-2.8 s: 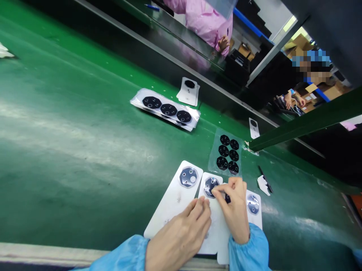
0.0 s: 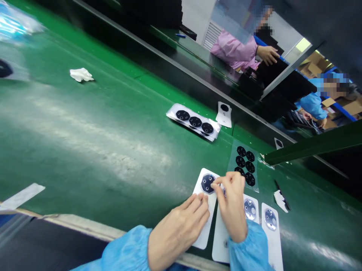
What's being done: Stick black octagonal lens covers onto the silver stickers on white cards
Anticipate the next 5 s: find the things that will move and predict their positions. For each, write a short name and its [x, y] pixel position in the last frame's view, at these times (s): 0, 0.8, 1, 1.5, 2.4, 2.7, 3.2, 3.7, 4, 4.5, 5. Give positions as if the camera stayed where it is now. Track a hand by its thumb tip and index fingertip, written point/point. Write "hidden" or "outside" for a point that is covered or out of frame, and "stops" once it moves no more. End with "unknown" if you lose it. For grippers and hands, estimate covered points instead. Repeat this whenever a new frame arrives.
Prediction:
small black scrap: hidden hidden hidden hidden hidden hidden hidden [221, 147] [232, 156] [226, 154] [220, 153]
left hand: [199, 215]/[206, 207] [200, 213]/[207, 206] [201, 214]/[207, 205] [200, 214]/[207, 206] [200, 215]/[207, 206] [200, 213]/[207, 205] [203, 215]/[206, 206] [203, 214]/[207, 209] [203, 213]/[206, 215] [204, 213]/[206, 211] [206, 211]/[208, 212]
right hand: [216, 183]/[212, 186] [216, 184]/[211, 188] [215, 180]/[211, 185] [211, 175]/[206, 180] [213, 175]/[208, 180] [225, 157]/[223, 161] [223, 165]/[216, 158] [229, 157]/[222, 148] [241, 162]/[232, 155] [215, 153]/[215, 151] [242, 180]/[231, 168]

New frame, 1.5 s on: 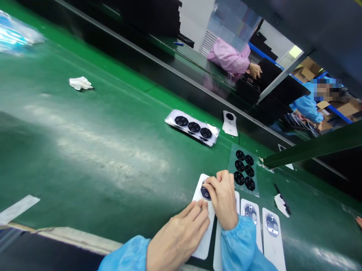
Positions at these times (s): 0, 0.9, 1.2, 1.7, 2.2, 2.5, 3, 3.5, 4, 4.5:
small black scrap: hidden hidden hidden hidden [220, 152] [232, 161] [225, 160] [219, 158] stops
left hand: [200, 223]/[207, 214] [201, 223]/[207, 214] [201, 222]/[208, 213] [203, 223]/[207, 214] [204, 223]/[208, 217] [204, 222]/[206, 223] [204, 222]/[207, 220] [206, 219]/[209, 220] [202, 187]/[215, 190] [209, 188]/[215, 194]
right hand: [211, 181]/[206, 186] [213, 181]/[208, 186] [225, 162]/[223, 166] [223, 170]/[216, 164] [229, 162]/[222, 153] [241, 167]/[232, 161] [215, 158]/[215, 156] [242, 186]/[231, 174] [222, 239]/[207, 231] [223, 232]/[209, 229]

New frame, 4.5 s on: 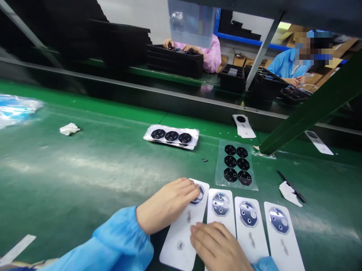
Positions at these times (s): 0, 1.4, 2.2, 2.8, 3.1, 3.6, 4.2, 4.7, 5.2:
blue protective film: [197, 194] [192, 210] [232, 254] [230, 254] [230, 254] [229, 254] [256, 265] [260, 252] [255, 265]
blue protective film: [221, 204] [221, 204] [221, 204] [221, 204] [222, 203] [226, 205] [229, 253] hidden hidden
left hand: [189, 194]/[199, 199] [182, 210]/[190, 219] [214, 199]/[223, 199] [221, 189]/[227, 192] [222, 189]/[227, 195] [223, 212]/[230, 219] [219, 267]/outside [245, 213]/[255, 215] [246, 212]/[257, 218]
right hand: [200, 242]/[192, 239] [200, 232]/[190, 226] [241, 247]/[227, 245] [241, 246]/[228, 245] [240, 247]/[227, 244] [239, 248]/[228, 246] [251, 268]/outside [269, 252]/[259, 230] [276, 265]/[259, 263]

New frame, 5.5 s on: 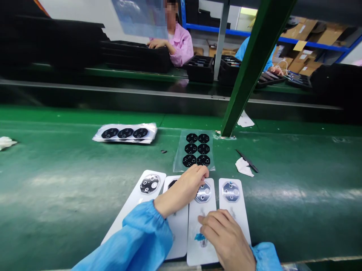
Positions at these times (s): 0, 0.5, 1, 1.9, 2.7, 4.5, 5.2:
white phone-back card: [235, 209] [235, 209] [235, 209] [235, 209] [235, 209] [235, 209] [241, 251]
blue protective film: [200, 237] [199, 237] [199, 238] [240, 238] [239, 239] hidden hidden
blue protective film: [203, 193] [205, 191] [206, 204] hidden hidden hidden hidden
left hand: [201, 178]/[206, 181] [200, 185]/[209, 191] [194, 215]/[207, 225] [222, 192]/[234, 194] [226, 186]/[235, 189] outside/[249, 239] outside
right hand: [205, 231]/[200, 235] [205, 226]/[199, 235] [204, 233]/[200, 235] [247, 233]/[233, 234] [243, 231]/[232, 230] unknown

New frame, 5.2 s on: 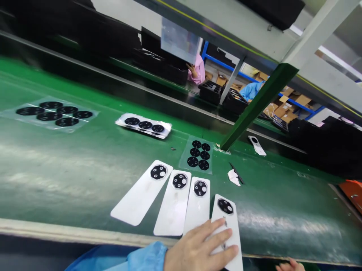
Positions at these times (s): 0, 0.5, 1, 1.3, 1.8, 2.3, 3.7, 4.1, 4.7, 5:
white phone-back card: [226, 232] [154, 202] [100, 183] [101, 179] [102, 179] [101, 179] [101, 181] [95, 178] [108, 182] [108, 182]
left hand: [220, 261]/[233, 249] [131, 254]/[146, 222] [87, 161]/[106, 153] [91, 159]/[107, 152] [92, 160]/[107, 153] [90, 158]/[106, 153] [92, 157]/[111, 150] [98, 157]/[120, 149] [103, 157]/[125, 149] [104, 157]/[125, 149]

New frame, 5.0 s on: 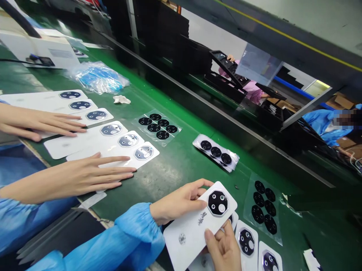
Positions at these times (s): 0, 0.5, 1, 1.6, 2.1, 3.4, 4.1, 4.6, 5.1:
white phone-back card: [201, 224] [217, 232] [236, 257] [238, 261] [238, 260] [237, 263] [237, 263] [237, 263] [237, 268]
black octagonal lens cover: [270, 224] [270, 224] [271, 221] [273, 223] [284, 226] [264, 243] [258, 260] [282, 248] [248, 239]
left hand: [210, 203]/[218, 190] [227, 209]/[221, 189] [244, 235]/[232, 211] [248, 235]/[236, 211] [244, 234]/[236, 212] [243, 236]/[237, 210] [241, 236]/[239, 216] [242, 240]/[239, 218] [243, 243]/[240, 219]
right hand: [208, 227]/[211, 210] [279, 250]/[270, 236] [271, 230]/[274, 218] [274, 230]/[274, 218] [284, 234]/[282, 219] [267, 257]/[265, 232] outside/[257, 244] [281, 258]/[280, 235] [252, 251]/[251, 231]

